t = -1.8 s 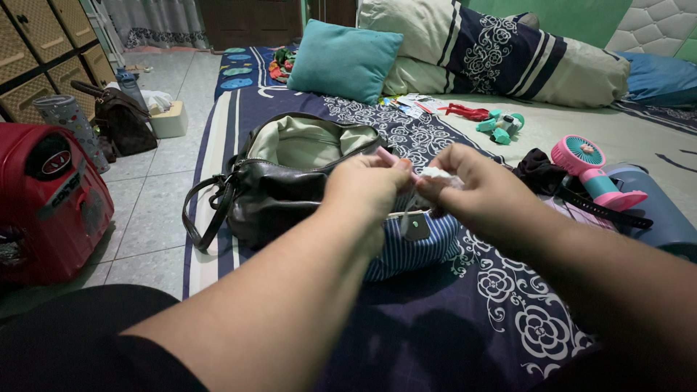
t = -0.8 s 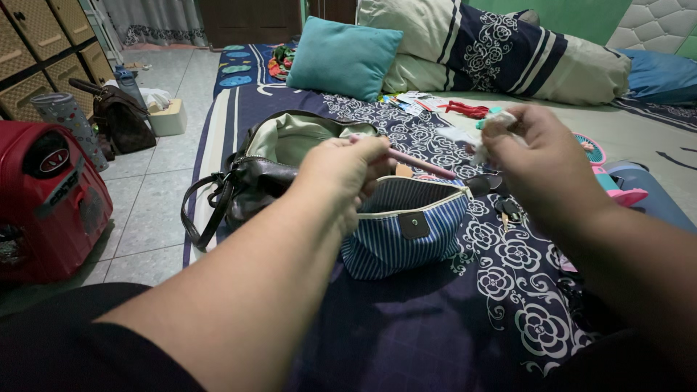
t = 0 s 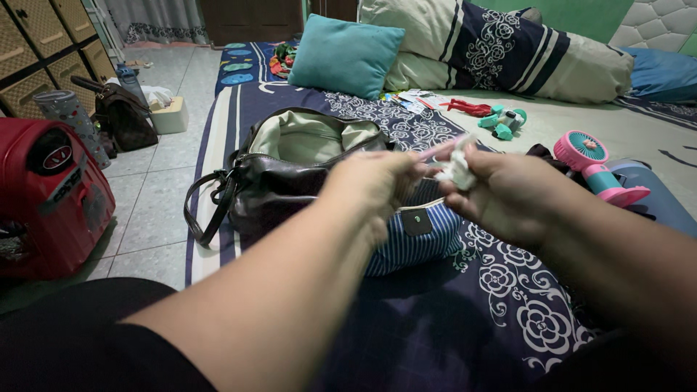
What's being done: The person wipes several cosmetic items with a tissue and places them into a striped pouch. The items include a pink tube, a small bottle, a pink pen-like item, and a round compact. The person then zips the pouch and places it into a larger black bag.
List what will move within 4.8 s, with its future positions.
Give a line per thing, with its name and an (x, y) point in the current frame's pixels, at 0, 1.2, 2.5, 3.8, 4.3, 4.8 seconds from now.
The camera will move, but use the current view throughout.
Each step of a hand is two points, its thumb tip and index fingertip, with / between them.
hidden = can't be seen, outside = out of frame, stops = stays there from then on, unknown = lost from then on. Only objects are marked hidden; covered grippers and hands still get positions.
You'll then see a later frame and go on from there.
pink cosmetic pencil: (427, 155) (412, 168) (410, 167) (397, 169) (430, 145) (441, 207)
crumpled white tissue: (457, 170) (440, 187) (428, 178) (540, 247) stops
blue striped zip pouch: (414, 234) (414, 234) (414, 234) (414, 234) (397, 230) (405, 235)
left hand: (407, 153)/(401, 161) (409, 151)/(419, 152) (411, 151)/(412, 164) (381, 151)/(368, 152) (400, 193)/(385, 192) (380, 234)/(367, 213)
right hand: (469, 150)/(446, 157) (433, 168)/(430, 199) (418, 191)/(416, 200) (509, 167)/(512, 169) (444, 177)/(439, 186) (478, 215)/(467, 221)

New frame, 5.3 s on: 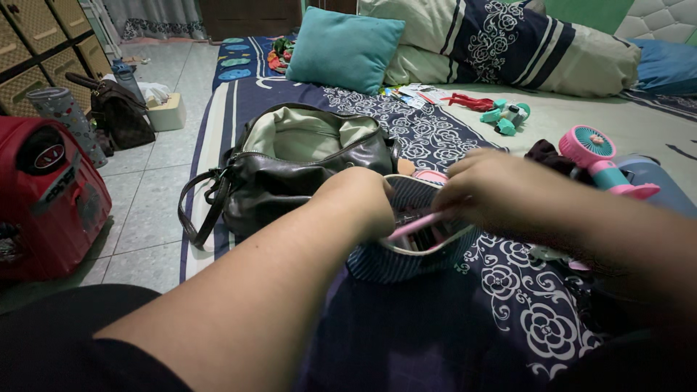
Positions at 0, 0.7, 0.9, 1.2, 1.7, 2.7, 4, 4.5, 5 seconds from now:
pink cosmetic pencil: (419, 224) (439, 239) (445, 243) hidden hidden hidden hidden hidden hidden
blue striped zip pouch: (412, 235) (417, 218) (421, 233) (407, 240) (402, 240) (416, 239) (404, 245) (414, 238) (411, 240)
small orange-capped bottle: hidden hidden hidden hidden hidden hidden (410, 222) (422, 231) (422, 231)
left hand: (380, 231)/(391, 202) (364, 184)/(375, 182) (382, 205)/(397, 188) (387, 206)/(404, 184) (377, 211)/(393, 189) (374, 215)/(393, 191) (376, 219)/(398, 200) (387, 211)/(391, 208) (378, 208)/(391, 201)
right hand: (446, 220)/(437, 210) (484, 177)/(483, 178) (466, 182)/(470, 168) (409, 224)/(412, 220) (420, 250)/(421, 254) (444, 192)/(437, 194) (421, 252)/(406, 226) (458, 190)/(444, 191) (432, 227)/(423, 226)

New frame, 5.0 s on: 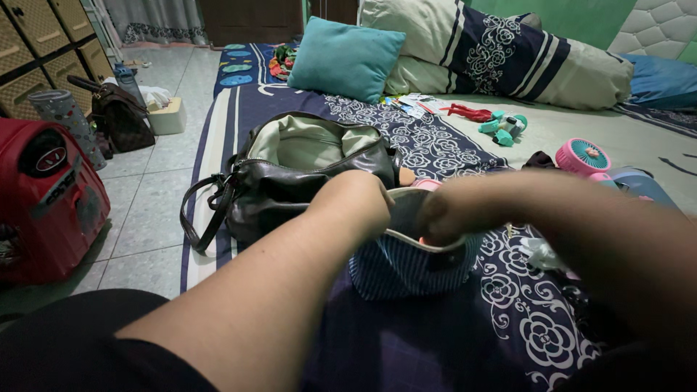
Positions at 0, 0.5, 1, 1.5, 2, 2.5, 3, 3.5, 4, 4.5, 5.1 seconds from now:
crumpled white tissue: (539, 253) (539, 253) (539, 253) (539, 253) (539, 253) (539, 253) (539, 253) (539, 253) (422, 165) (455, 150) (442, 153)
blue striped zip pouch: (414, 250) (408, 247) (404, 237) (408, 237) (409, 240) (408, 238) (420, 251) stops
round pink compact: (427, 185) (427, 185) (427, 185) (427, 185) (427, 185) (429, 189) (441, 125) (425, 178) (429, 205) (413, 173) (404, 169)
beige powder puff: (406, 175) (406, 175) (403, 172) (411, 148) (421, 178) (427, 181) (440, 113) (424, 158) (437, 188) (420, 156) (410, 156)
left hand: (380, 219)/(393, 212) (388, 210)/(391, 211) (373, 197)/(372, 208) (377, 197)/(373, 203) (379, 199)/(373, 204) (379, 197)/(375, 203) (405, 138)/(404, 144) (424, 170)/(432, 173) (438, 184)/(441, 190) (412, 167)/(420, 169) (413, 157)/(418, 160)
right hand: (433, 238)/(423, 236) (433, 180)/(418, 168) (413, 182)/(402, 174) (430, 159)/(419, 152) (443, 198)/(432, 186) (439, 204)/(428, 187) (461, 136)/(452, 123) (526, 247)/(518, 229) (429, 177)/(418, 166) (452, 150)/(446, 148) (427, 167)/(420, 161)

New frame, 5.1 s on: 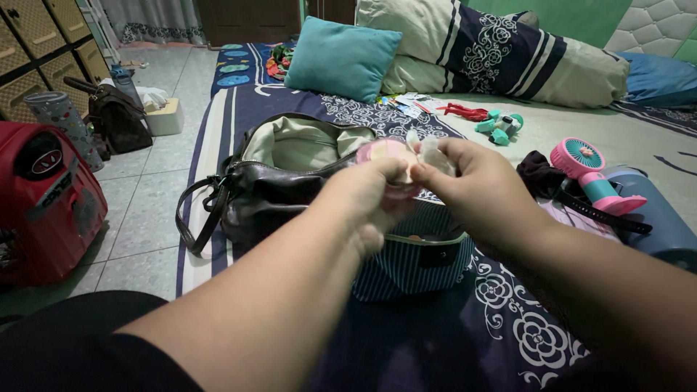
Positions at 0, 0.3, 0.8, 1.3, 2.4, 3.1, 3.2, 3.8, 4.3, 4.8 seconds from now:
crumpled white tissue: (431, 155) (428, 157) (417, 144) (416, 154) (436, 156) (422, 192) (420, 198) (456, 198) (515, 246) (515, 246)
round pink compact: (390, 172) (415, 207) (398, 179) (388, 173) (395, 183) (383, 182) (386, 179) (391, 174) (409, 182) (433, 197)
beige powder puff: (392, 160) (419, 190) (397, 164) (389, 156) (395, 163) (386, 159) (388, 159) (386, 156) (404, 164) (435, 181)
left hand: (403, 158)/(409, 160) (416, 173)/(429, 178) (390, 155)/(402, 153) (375, 154)/(383, 150) (383, 160)/(394, 159) (380, 161)/(390, 154) (379, 162)/(390, 156) (382, 162)/(396, 157) (397, 167)/(409, 160) (425, 175)/(411, 164)
right hand: (417, 168)/(411, 162) (436, 168)/(424, 167) (428, 160)/(415, 148) (423, 177)/(414, 151) (451, 168)/(435, 150) (404, 209)/(389, 201) (421, 190)/(410, 180) (480, 175)/(469, 176) (464, 178)/(441, 177) (458, 171)/(443, 182)

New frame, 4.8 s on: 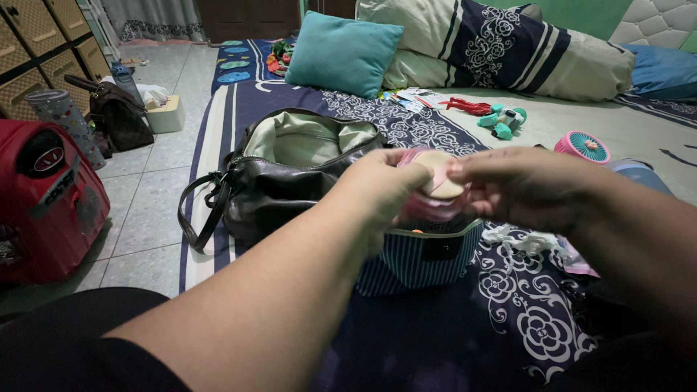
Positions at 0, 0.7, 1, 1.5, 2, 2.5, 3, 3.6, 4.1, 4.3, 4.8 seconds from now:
blue striped zip pouch: (417, 250) (416, 253) (415, 258) (406, 254) (415, 244) (416, 241) (413, 244) (418, 243) (429, 231) (430, 231) (432, 242)
round pink compact: (436, 192) (434, 213) (427, 237) (431, 228) (434, 220) (434, 220) (434, 220) hidden hidden hidden hidden
left hand: (428, 169)/(414, 159) (408, 244)/(389, 226) (404, 243)/(387, 217) (393, 230)/(385, 218) (380, 203)/(385, 202) (370, 200)/(378, 202) (372, 208)/(339, 214) (428, 181)/(428, 177) (477, 196)/(474, 196) (481, 191)/(472, 184) (436, 213)/(427, 207)
right hand: (461, 165)/(446, 176) (435, 230)/(433, 210) (438, 243)/(437, 238) (426, 240)/(419, 235) (450, 202)/(453, 166) (459, 193)/(464, 196) (474, 191)/(477, 207) (485, 188)/(477, 194) (487, 187)/(485, 194) (486, 187)/(483, 193) (494, 188)/(489, 192)

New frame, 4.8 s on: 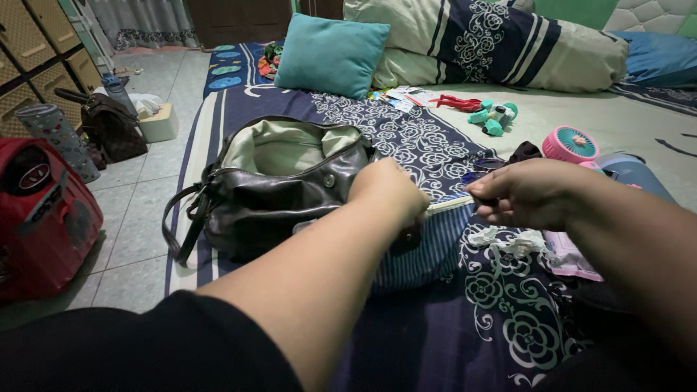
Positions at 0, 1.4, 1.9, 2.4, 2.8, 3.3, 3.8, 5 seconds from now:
blue striped zip pouch: (414, 246) (389, 253) (383, 256) (395, 258) (371, 227) (430, 246) (418, 59) (371, 190)
black leather handbag: (288, 187) (288, 187) (288, 187) (294, 182) (286, 191) (348, 205) (361, 200) (371, 201)
left hand: (416, 216)/(408, 210) (339, 221)/(326, 202) (305, 205)/(295, 189) (270, 153)/(230, 132) (276, 174)/(237, 160) (290, 187)/(248, 168) (311, 177)/(285, 176) (304, 177)/(316, 157)
right hand: (476, 188)/(471, 192) (414, 231)/(396, 222) (398, 263)/(388, 208) (401, 264)/(395, 234) (372, 217)/(361, 208) (426, 237)/(406, 218) (421, 87)/(408, 70) (394, 204)/(381, 195)

